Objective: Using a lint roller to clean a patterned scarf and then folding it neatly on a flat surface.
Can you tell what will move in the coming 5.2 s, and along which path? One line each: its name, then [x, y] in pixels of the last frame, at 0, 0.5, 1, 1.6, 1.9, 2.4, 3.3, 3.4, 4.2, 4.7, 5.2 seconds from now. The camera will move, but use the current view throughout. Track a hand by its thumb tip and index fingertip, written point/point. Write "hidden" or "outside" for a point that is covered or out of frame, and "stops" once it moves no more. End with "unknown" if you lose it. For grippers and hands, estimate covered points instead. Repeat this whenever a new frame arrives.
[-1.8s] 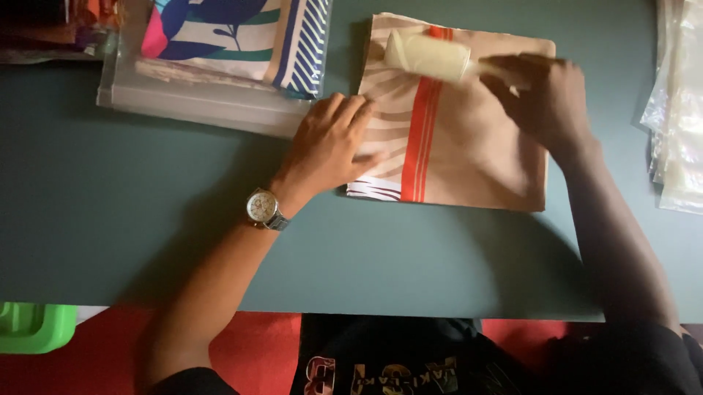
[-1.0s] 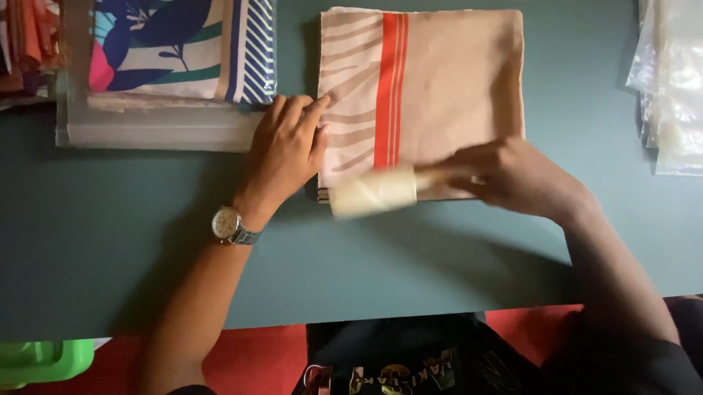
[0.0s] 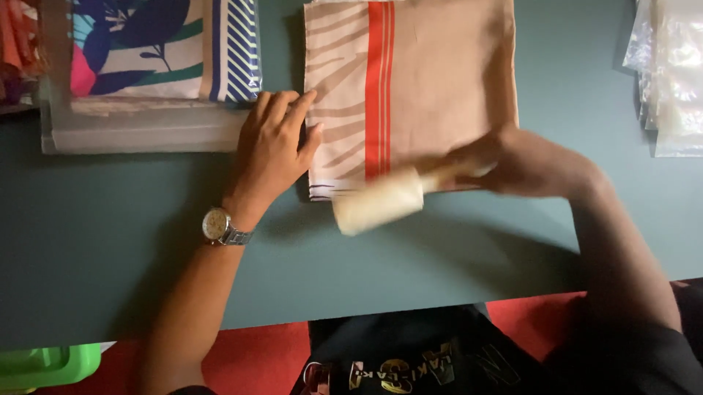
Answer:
cream lint roller: [395, 195] [404, 159] [394, 66] outside [442, 120] [514, 182] outside [596, 4] [673, 10] stops
beige scarf with red stripe: [409, 94] [409, 94] [409, 94] [409, 94] [409, 94] [409, 94] [409, 94] [409, 94] [407, 175] [407, 183] [413, 178]
left hand: [316, 126]/[314, 92] [325, 127]/[314, 85] [354, 169]/[304, 81] [352, 168]/[320, 95] [352, 165]/[316, 94] [385, 183]/[364, 107] [384, 199]/[391, 160] [382, 200]/[376, 179] [439, 246]/[428, 262] [435, 91]/[427, 77] [424, 71]/[433, 57]
right hand: [452, 193]/[431, 175] [463, 156]/[442, 146] [472, 72]/[459, 62] outside [526, 98]/[538, 121] [559, 167]/[567, 175] [620, 42]/[624, 59] [630, 52]/[635, 68] [547, 147]/[571, 171] [520, 217]/[533, 200] [526, 212]/[572, 191]

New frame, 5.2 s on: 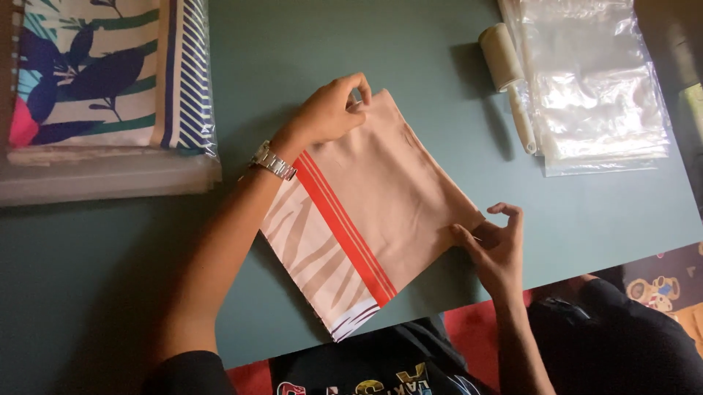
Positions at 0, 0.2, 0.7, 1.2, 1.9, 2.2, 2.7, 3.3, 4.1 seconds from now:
left hand: [358, 117]/[364, 105] [360, 124]/[371, 121] [359, 136]/[376, 126] [355, 137]/[374, 122] [362, 136]/[374, 124] [362, 136]/[374, 125] [363, 132]/[374, 126] stops
right hand: [456, 229]/[488, 209] [453, 234]/[474, 225] [431, 237]/[446, 221] [437, 232]/[451, 217] [438, 233]/[447, 226] stops

